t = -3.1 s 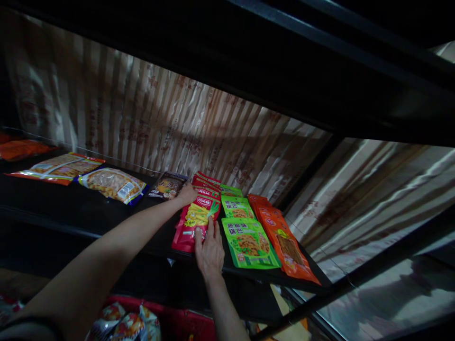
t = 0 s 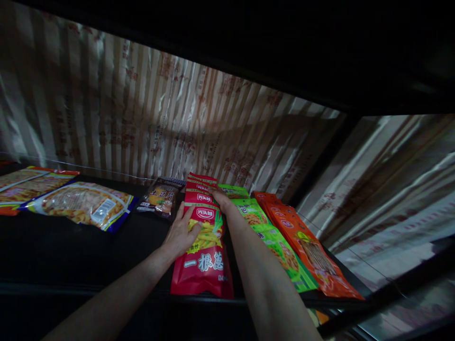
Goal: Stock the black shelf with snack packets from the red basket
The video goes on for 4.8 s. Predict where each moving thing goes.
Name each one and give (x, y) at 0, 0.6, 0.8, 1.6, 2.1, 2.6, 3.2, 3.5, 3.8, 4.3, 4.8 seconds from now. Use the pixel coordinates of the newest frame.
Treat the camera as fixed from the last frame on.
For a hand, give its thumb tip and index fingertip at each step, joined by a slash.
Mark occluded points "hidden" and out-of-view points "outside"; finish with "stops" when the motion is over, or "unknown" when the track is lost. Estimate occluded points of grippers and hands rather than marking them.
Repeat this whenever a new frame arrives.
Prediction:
red potato stick snack packet: (203, 246) (204, 246) (203, 245) (199, 246) (200, 250) (199, 251) (200, 245) (200, 242) (201, 238) stops
left hand: (198, 222)/(194, 206) (198, 222)/(193, 206) (198, 223)/(192, 205) (187, 217)/(189, 208) outside (164, 330)/(183, 300) (176, 281)/(178, 263) (181, 261)/(178, 242) (178, 257)/(181, 237) (193, 257)/(190, 233) (198, 256)/(209, 238)
right hand: (208, 189)/(207, 186) (210, 188)/(212, 187) (210, 188)/(215, 183) (201, 286)/(211, 252) (213, 301)/(217, 264) (221, 290)/(221, 262) (215, 256)/(227, 239) (214, 258)/(229, 239) (216, 253)/(226, 232) (214, 250)/(217, 233) (214, 252)/(216, 234)

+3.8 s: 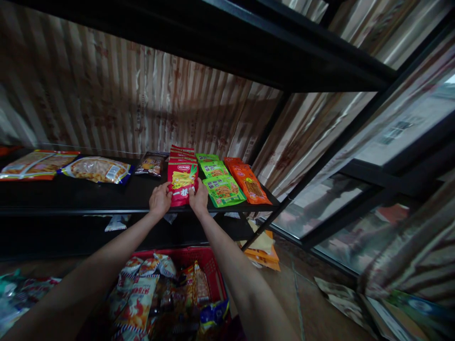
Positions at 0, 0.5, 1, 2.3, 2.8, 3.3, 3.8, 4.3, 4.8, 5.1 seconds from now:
left hand: (169, 193)/(170, 184) (177, 191)/(175, 181) (181, 191)/(187, 183) (182, 193)/(181, 177) (177, 185)/(172, 174) (176, 186)/(174, 174) (176, 184)/(170, 173) (175, 182)/(169, 173) (177, 185)/(178, 177) (177, 185)/(177, 177)
right hand: (191, 189)/(198, 179) (191, 189)/(193, 181) (191, 190)/(193, 182) (186, 176)/(188, 171) (191, 177)/(198, 170) (191, 178)/(198, 169) (191, 182)/(195, 175) (190, 182)/(197, 175) (182, 202)/(178, 200) (183, 203)/(179, 203)

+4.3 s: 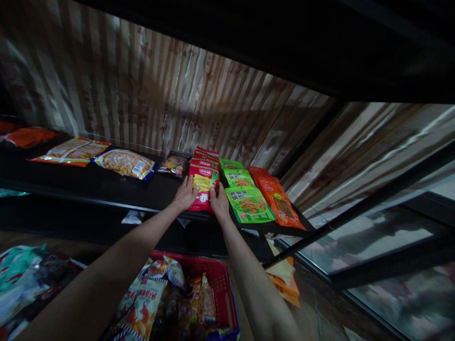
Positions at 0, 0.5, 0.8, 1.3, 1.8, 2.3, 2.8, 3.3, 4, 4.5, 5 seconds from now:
left hand: (197, 186)/(192, 175) (199, 190)/(201, 181) (199, 190)/(199, 181) (199, 190)/(199, 181) (200, 190)/(199, 181) (199, 189)/(191, 176) (198, 188)/(190, 178) (198, 188)/(189, 178) (195, 181)/(188, 173) (197, 181)/(190, 174) (195, 179)/(194, 174)
right hand: (213, 188)/(220, 182) (204, 210)/(199, 206) (204, 211)/(199, 210) (204, 215)/(199, 211) (203, 194)/(205, 183) (211, 183)/(220, 177) (215, 185)/(223, 179) (214, 189)/(220, 184) (214, 184)/(220, 179) stops

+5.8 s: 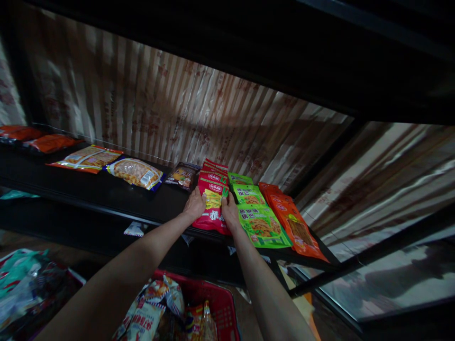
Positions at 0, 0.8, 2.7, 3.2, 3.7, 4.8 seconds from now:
left hand: (204, 194)/(197, 187) (199, 196)/(195, 189) (148, 311)/(152, 323) (199, 189)/(195, 184) (201, 184)/(198, 182) (205, 182)/(203, 181)
right hand: (224, 197)/(229, 192) (220, 212)/(223, 200) (153, 308)/(145, 294) (237, 196)/(238, 193) (226, 190)/(229, 188) (226, 188)/(231, 187)

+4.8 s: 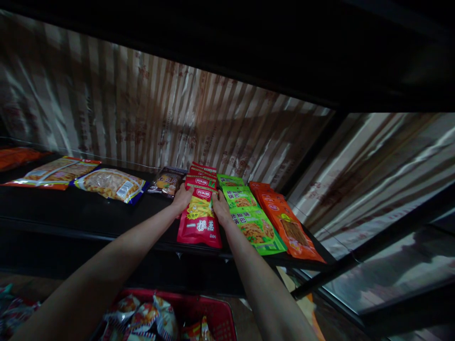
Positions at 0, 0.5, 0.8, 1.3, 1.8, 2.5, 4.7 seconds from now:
left hand: (191, 187)/(190, 186) (191, 190)/(192, 187) (191, 189)/(191, 186) (191, 187)/(188, 183) (190, 189)/(189, 184) (192, 222)/(190, 208) outside
right hand: (214, 192)/(220, 190) (214, 191)/(219, 188) (214, 190)/(218, 188) (216, 190)/(221, 186) (199, 217)/(202, 200) (196, 219)/(198, 205) outside

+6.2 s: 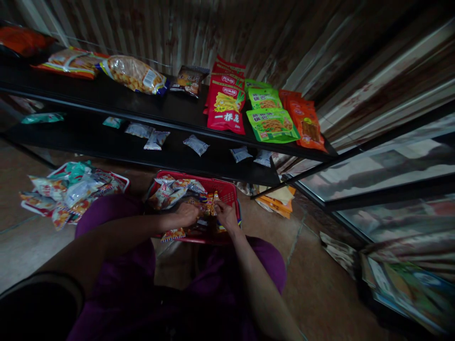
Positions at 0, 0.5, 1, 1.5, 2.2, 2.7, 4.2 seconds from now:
dark brown snack packet with checkered edge: (203, 214) (203, 212) (202, 204) (208, 199) (197, 194) (195, 188) (204, 186)
left hand: (194, 216)/(194, 217) (195, 207)/(200, 206) (207, 227)/(214, 220) (199, 194)/(206, 190) (187, 172)/(188, 174) (187, 166)/(186, 170) (197, 184)/(194, 188)
right hand: (217, 206)/(212, 202) (212, 197)/(206, 202) unknown

